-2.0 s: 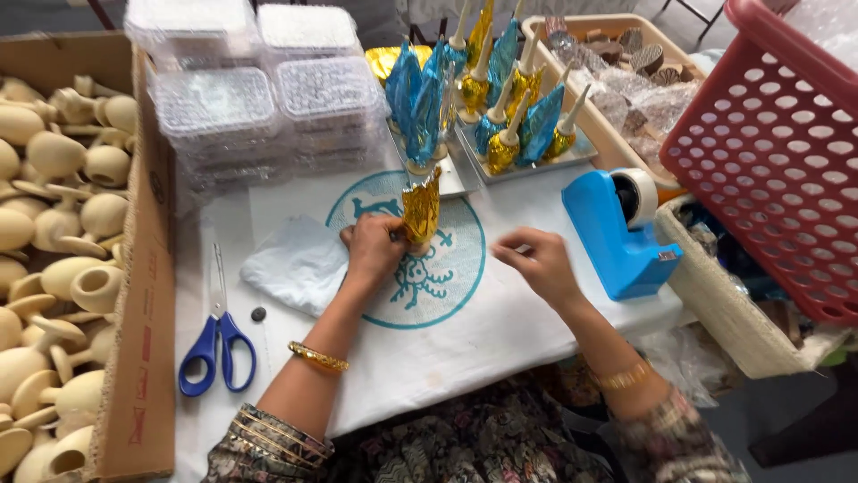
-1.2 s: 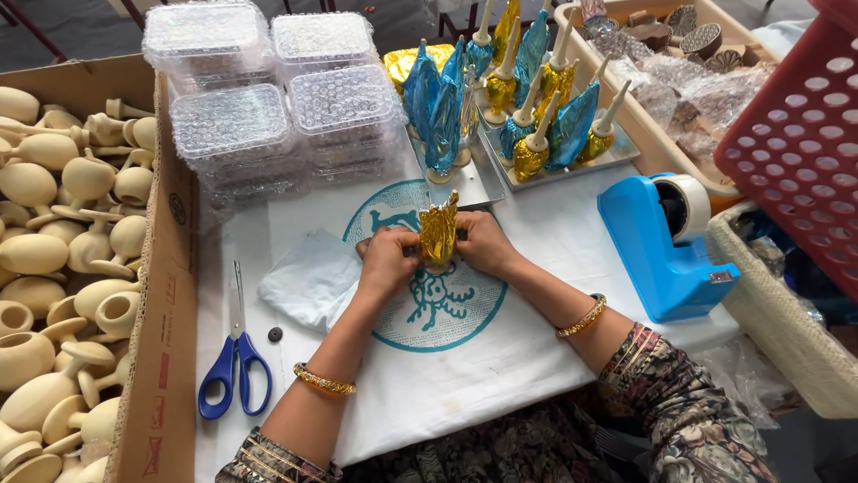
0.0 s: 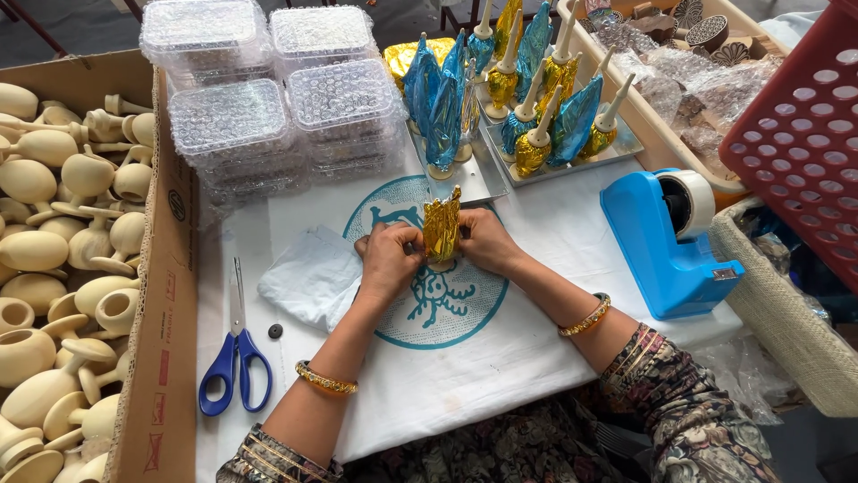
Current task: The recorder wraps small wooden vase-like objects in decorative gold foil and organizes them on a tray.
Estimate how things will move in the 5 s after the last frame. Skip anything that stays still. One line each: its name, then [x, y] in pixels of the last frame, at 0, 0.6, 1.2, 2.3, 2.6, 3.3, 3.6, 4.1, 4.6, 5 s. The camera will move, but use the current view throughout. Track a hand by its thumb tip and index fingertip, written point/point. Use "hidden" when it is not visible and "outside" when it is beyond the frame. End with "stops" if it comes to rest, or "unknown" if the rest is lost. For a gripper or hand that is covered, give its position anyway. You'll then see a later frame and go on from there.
left hand: [426, 254]/[427, 249] [426, 252]/[428, 249] [425, 256]/[428, 259] [456, 264]/[438, 254] [455, 264]/[437, 257] [449, 265]/[437, 255] [449, 264]/[438, 254] [421, 225]/[422, 207] [431, 220]/[440, 216] [440, 220]/[441, 214]
right hand: [445, 241]/[440, 239] [447, 240]/[442, 239] [449, 246]/[443, 239] [461, 251]/[452, 248] [468, 253]/[461, 254] [460, 249]/[448, 243] [461, 251]/[448, 240] [445, 263]/[446, 210] [447, 263]/[440, 216] [445, 263]/[439, 215]

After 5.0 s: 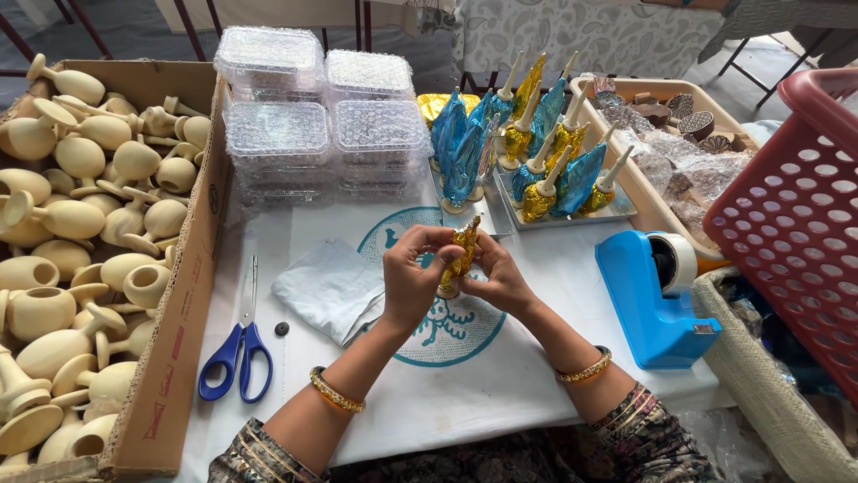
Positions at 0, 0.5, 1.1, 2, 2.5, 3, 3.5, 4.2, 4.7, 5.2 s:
left hand: [455, 241]/[456, 236] [453, 242]/[457, 240] [450, 245]/[456, 239] [451, 253]/[455, 242] [447, 256]/[457, 244] [453, 253]/[448, 249] [462, 266]/[467, 233] [467, 269]/[462, 227] [469, 267]/[458, 232] [464, 273]/[453, 230]
right hand: [452, 284]/[451, 240] [450, 287]/[450, 246] [447, 283]/[449, 248] [460, 273]/[460, 236] [464, 264]/[457, 241] [462, 262]/[458, 253] [468, 265]/[471, 235] [477, 253]/[473, 238] [482, 262]/[471, 242] [470, 263]/[470, 240]

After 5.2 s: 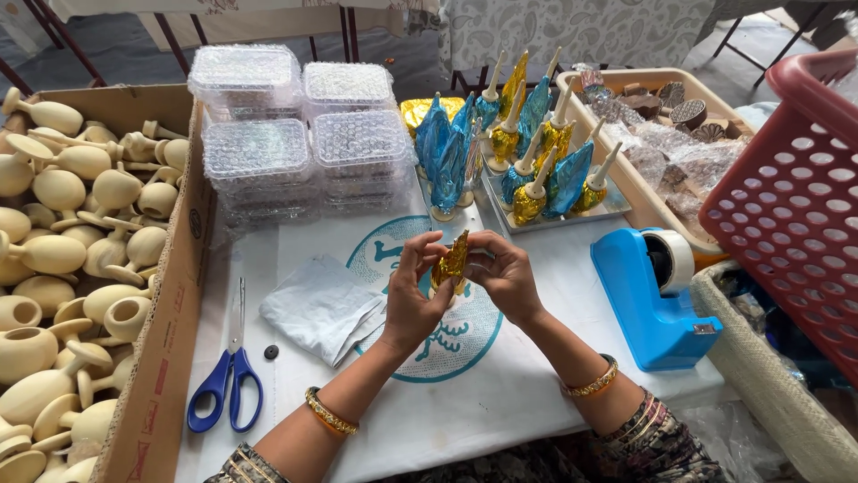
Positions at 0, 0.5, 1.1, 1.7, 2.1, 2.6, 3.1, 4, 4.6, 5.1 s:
piece of clear tape: hidden hidden hidden hidden hidden [687, 297] [694, 324] [698, 325] [565, 273] [468, 235]
right hand: [461, 269]/[460, 245] [462, 265]/[464, 228] [462, 265]/[468, 239] [655, 319]/[655, 316] [704, 331]/[713, 315] [698, 300]/[708, 272] [705, 325]/[740, 292] [703, 339]/[710, 323] [696, 343]/[688, 342] [473, 237]/[469, 234]

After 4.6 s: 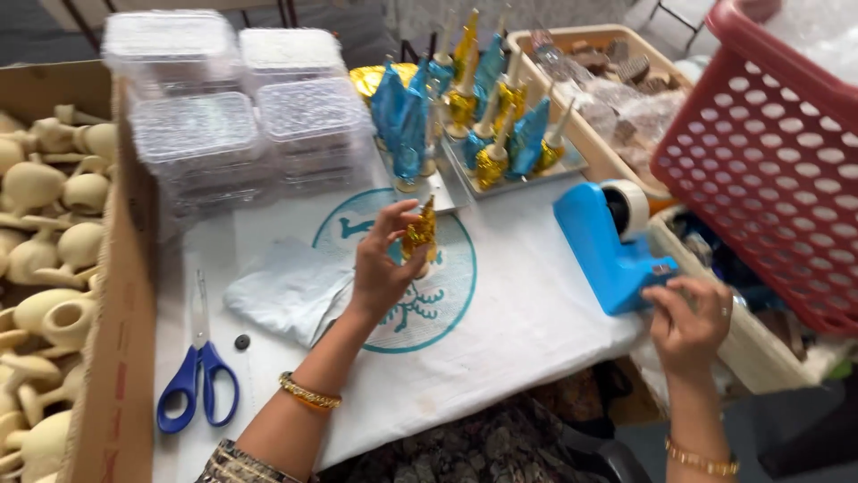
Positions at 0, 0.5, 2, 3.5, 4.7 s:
gold foil-wrapped wooden vase: [420, 236] [422, 240] [422, 240] [452, 174] [435, 165]
piece of clear tape: [530, 238] [433, 208] hidden hidden hidden
left hand: [429, 243]/[417, 204] [431, 250]/[418, 211] [430, 247]/[424, 225] [387, 217]/[387, 201] [404, 237]/[401, 222]
right hand: [653, 293]/[647, 292] [437, 209]/[433, 207] [434, 228]/[439, 227] [433, 204]/[445, 167] [428, 189]/[439, 156]

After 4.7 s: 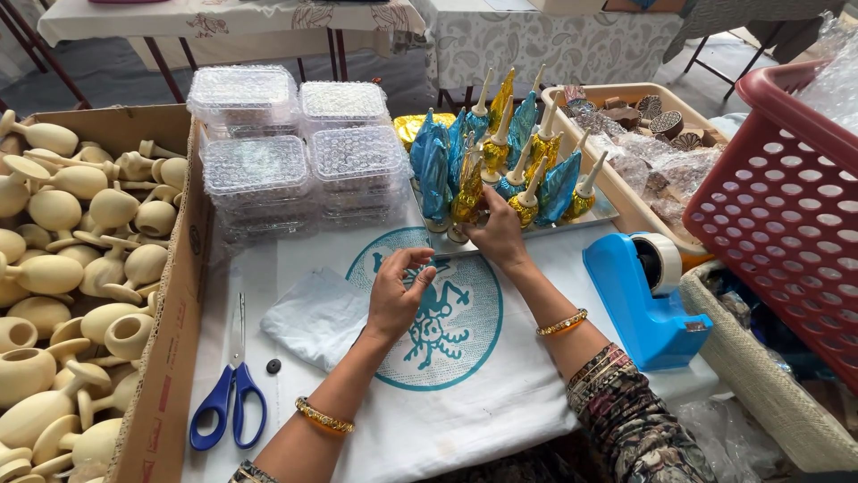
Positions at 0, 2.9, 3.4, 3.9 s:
left hand: [436, 269]/[434, 255] [444, 293]/[443, 282] [442, 296]/[442, 283] [449, 300]/[449, 286]

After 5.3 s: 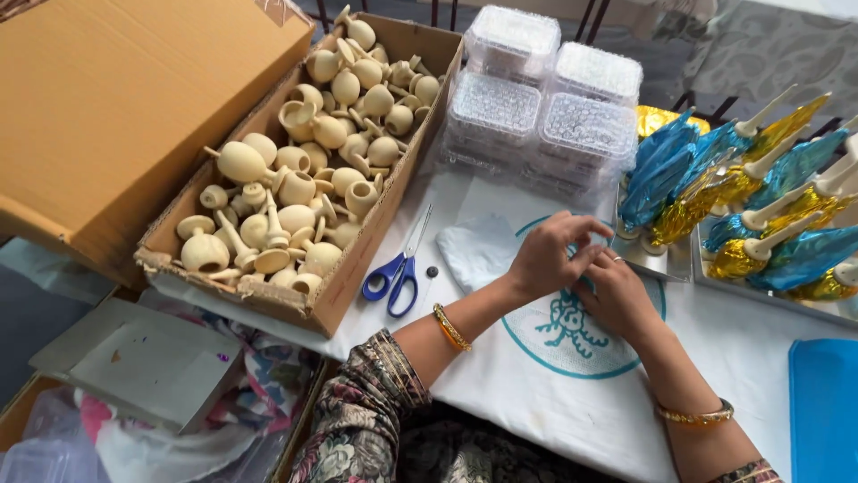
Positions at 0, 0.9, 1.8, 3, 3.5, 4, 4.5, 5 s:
small bare wooden vase: [361, 197] hidden [604, 277] [588, 273] stops
left hand: [597, 250]/[605, 237] [376, 202]/[395, 185] [596, 290]/[621, 227] [354, 205]/[354, 199] [356, 209]/[358, 202] [361, 196]/[376, 193] [363, 189]/[361, 145] [361, 203]/[371, 147]
right hand: [575, 289]/[571, 270] [576, 289]/[569, 275] [564, 290]/[594, 244] [562, 289]/[571, 255] stops

